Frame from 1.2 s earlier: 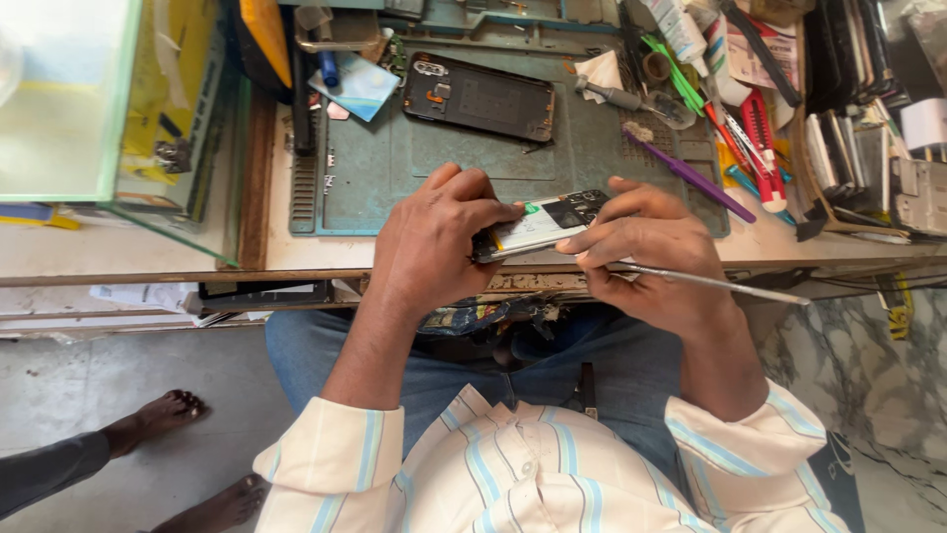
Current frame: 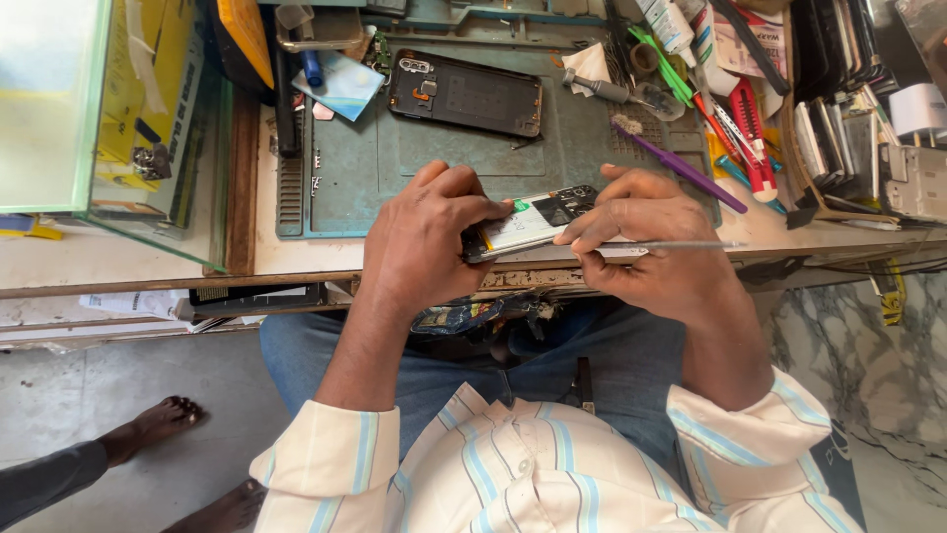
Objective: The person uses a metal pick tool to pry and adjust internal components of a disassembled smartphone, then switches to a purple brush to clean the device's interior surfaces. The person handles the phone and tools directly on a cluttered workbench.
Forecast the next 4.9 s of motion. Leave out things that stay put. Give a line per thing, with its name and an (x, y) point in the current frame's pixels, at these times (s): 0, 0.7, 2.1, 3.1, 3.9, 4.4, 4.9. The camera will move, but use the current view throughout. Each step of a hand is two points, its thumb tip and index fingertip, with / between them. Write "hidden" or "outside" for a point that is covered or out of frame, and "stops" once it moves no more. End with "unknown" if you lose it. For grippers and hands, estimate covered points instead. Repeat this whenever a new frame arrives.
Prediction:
thin metal pick tool: (654, 244) (691, 231) (631, 153) stops
purple toothbrush: (682, 169) (682, 169) (697, 148) (591, 261) (541, 285) (648, 261) (650, 257)
right hand: (573, 257)/(573, 247) (599, 247)/(601, 239) (684, 167)/(705, 158) (576, 272)/(582, 267) (539, 297)/(550, 282) (645, 268)/(649, 269) (640, 265)/(644, 273)

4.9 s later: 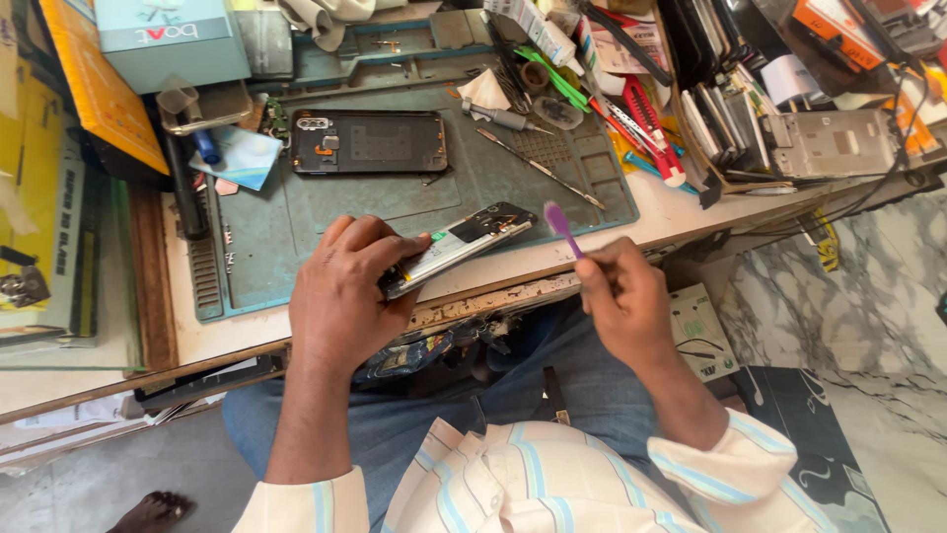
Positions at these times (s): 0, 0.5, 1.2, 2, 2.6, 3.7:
opened smartphone with exposed battery: (459, 249) (458, 248) (458, 242) (454, 257) (447, 265) (445, 264)
thin metal pick tool: (539, 167) (539, 167) (539, 167) (638, 171) (625, 186) (619, 195)
purple toothbrush: (580, 259) (573, 258) (599, 166) stops
left hand: (407, 290)/(422, 244) (409, 290)/(423, 243) (404, 289)/(423, 239) (394, 301)/(421, 247) (389, 313)/(415, 252) (387, 309)/(414, 250)
right hand: (576, 267)/(583, 273) (571, 269)/(577, 278) (581, 175)/(590, 160) (612, 185)/(606, 183) (585, 213)/(581, 209) (582, 221)/(580, 216)

